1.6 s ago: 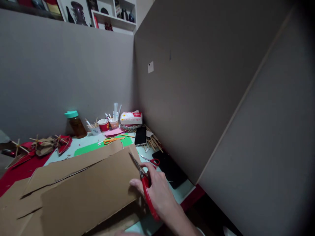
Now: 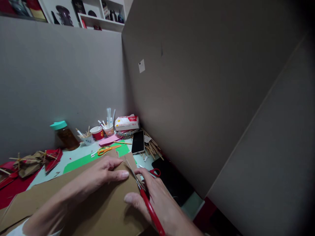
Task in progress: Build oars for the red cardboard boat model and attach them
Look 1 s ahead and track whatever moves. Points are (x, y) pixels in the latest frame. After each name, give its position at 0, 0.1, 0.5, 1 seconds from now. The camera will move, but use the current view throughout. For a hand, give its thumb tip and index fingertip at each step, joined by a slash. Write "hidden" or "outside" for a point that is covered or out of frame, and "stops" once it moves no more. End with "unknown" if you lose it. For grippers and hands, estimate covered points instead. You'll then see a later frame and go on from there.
large red-handled scissors: (145, 198) (145, 198) (145, 203) (153, 228)
rectangular brown cardboard sheet: hidden hidden (99, 221) outside
right hand: (124, 199)/(130, 174) (124, 196)/(129, 174) (124, 200)/(129, 174) (130, 219)/(130, 196)

